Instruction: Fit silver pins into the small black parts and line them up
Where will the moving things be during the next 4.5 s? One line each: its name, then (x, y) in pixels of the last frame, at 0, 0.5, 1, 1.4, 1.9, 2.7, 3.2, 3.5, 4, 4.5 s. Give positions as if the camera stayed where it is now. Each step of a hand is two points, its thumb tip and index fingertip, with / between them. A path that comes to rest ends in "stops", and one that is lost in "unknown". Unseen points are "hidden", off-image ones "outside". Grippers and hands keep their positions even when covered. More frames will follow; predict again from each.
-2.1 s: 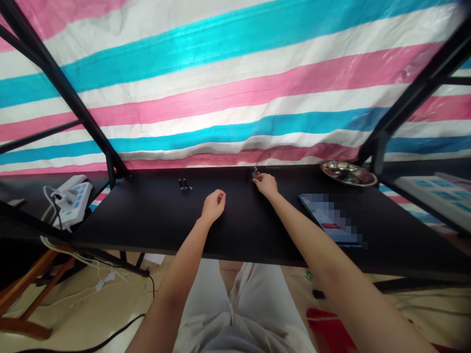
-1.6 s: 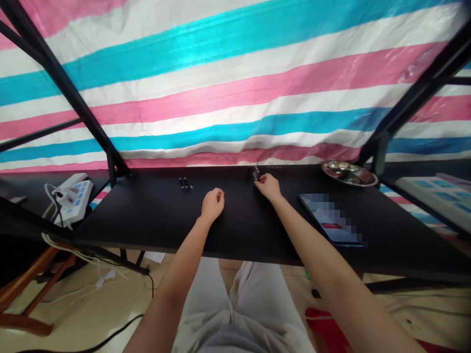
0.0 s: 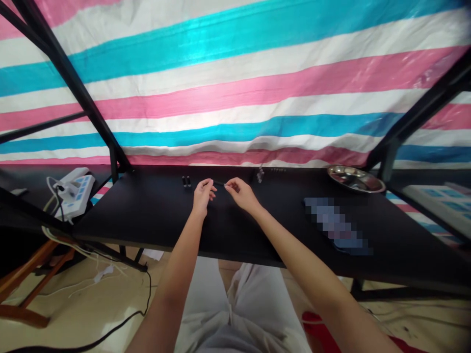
small black part with silver tip: (220, 183) (233, 191) (233, 191) (231, 193) (234, 196) (224, 195) stops
left hand: (212, 181)/(211, 182) (231, 194)/(227, 190) (229, 192)/(225, 189) (231, 196)/(227, 193) (232, 200)/(232, 196) (227, 198)/(228, 193) stops
right hand: (226, 186)/(227, 187) (241, 193)/(239, 192) (240, 195)/(236, 190) (243, 193)/(239, 191) (237, 199)/(234, 198) (253, 182)/(255, 184) (252, 182)/(254, 184) (255, 184)/(255, 184) (259, 183)/(261, 183) (258, 184)/(262, 184)

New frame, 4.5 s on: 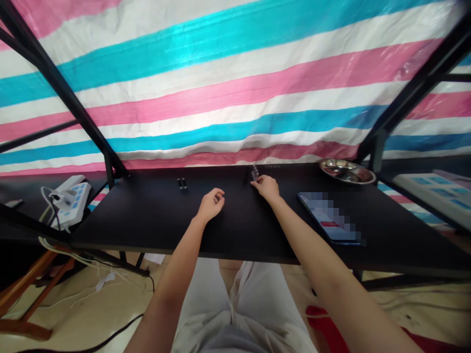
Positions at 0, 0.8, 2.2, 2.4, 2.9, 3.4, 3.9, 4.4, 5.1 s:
small black part with silver tip: (184, 183) hidden (229, 190) (230, 191) (228, 192) (226, 193) (224, 193) (223, 193) (226, 200)
left hand: (222, 200)/(224, 196) (187, 183)/(184, 175) (227, 192)/(224, 188) (228, 193)/(225, 189) (225, 190)/(225, 193) (220, 187)/(220, 200) (219, 187)/(218, 199) (223, 189)/(216, 200) (223, 188)/(223, 203)
right hand: (253, 183)/(256, 182) (240, 190)/(237, 191) (238, 187)/(239, 198) (238, 188)/(240, 198) (237, 188)/(239, 199) (235, 191)/(236, 198) (232, 196)/(228, 194) (233, 194)/(230, 192) (227, 203)/(229, 203)

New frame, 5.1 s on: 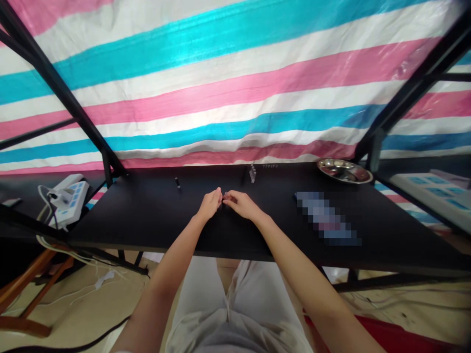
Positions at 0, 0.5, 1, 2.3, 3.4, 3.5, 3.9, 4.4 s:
small black part with silver tip: (177, 182) (177, 182) (177, 182) (177, 182) (208, 185) (215, 189) (224, 192) (225, 194)
left hand: (219, 188)/(220, 202) (217, 187)/(219, 201) (217, 187)/(218, 202) (205, 184)/(209, 190) (206, 182)/(209, 183) (213, 186)/(216, 186) (225, 194)/(224, 190) (225, 192)/(222, 194)
right hand: (224, 202)/(225, 202) (229, 197)/(230, 197) (242, 184)/(243, 184) (250, 185)/(254, 185) (232, 191)/(229, 193) (231, 190)/(229, 193) (233, 188)/(235, 198) (234, 187)/(236, 198)

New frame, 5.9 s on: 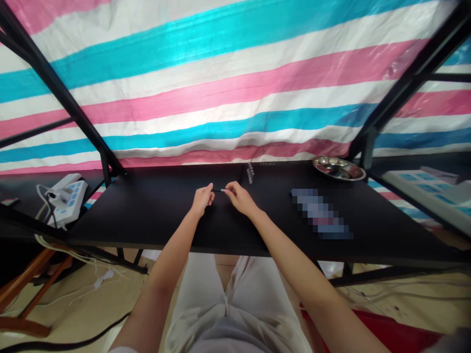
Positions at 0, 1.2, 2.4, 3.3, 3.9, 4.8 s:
small black part with silver tip: (217, 190) (217, 186) (225, 186) (236, 187) (235, 186) (232, 184)
left hand: (214, 182)/(210, 197) (221, 190)/(219, 188) (228, 189)/(226, 188) (241, 189)/(237, 187) (242, 191)/(241, 177) (233, 186)/(233, 184)
right hand: (226, 191)/(225, 190) (227, 195)/(225, 194) (249, 186)/(252, 185) stops

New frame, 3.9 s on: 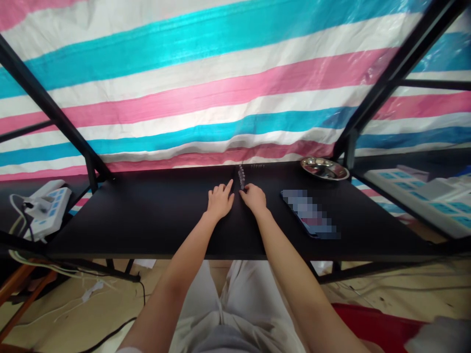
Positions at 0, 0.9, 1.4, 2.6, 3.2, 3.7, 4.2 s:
left hand: (233, 195)/(232, 181) (224, 190)/(224, 188) (223, 190)/(223, 188) (229, 190)/(232, 181) (230, 189)/(230, 186) (227, 187)/(226, 183) (227, 190)/(224, 179)
right hand: (241, 191)/(244, 189) (242, 190)/(244, 189) (241, 189)/(241, 189) (233, 192)/(234, 194) (229, 191)/(230, 193) stops

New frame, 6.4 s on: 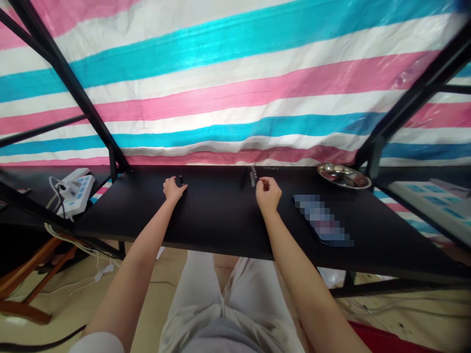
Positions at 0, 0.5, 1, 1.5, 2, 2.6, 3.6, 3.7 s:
small black part with pin: hidden hidden hidden (212, 190) (211, 192) (219, 193) (233, 196) (231, 196)
left hand: (185, 185)/(176, 179) (239, 193)/(242, 178) (241, 186)/(240, 184) (215, 189)/(215, 188) (214, 192)/(214, 190) (221, 193)/(221, 190) (229, 202)/(234, 193) (228, 200)/(231, 195)
right hand: (261, 183)/(259, 180) (256, 191)/(258, 186) (255, 190)/(257, 186) (253, 187)/(255, 186) (253, 188)/(253, 189) (238, 197)/(238, 198) (236, 200)/(236, 200) (234, 200)/(234, 201)

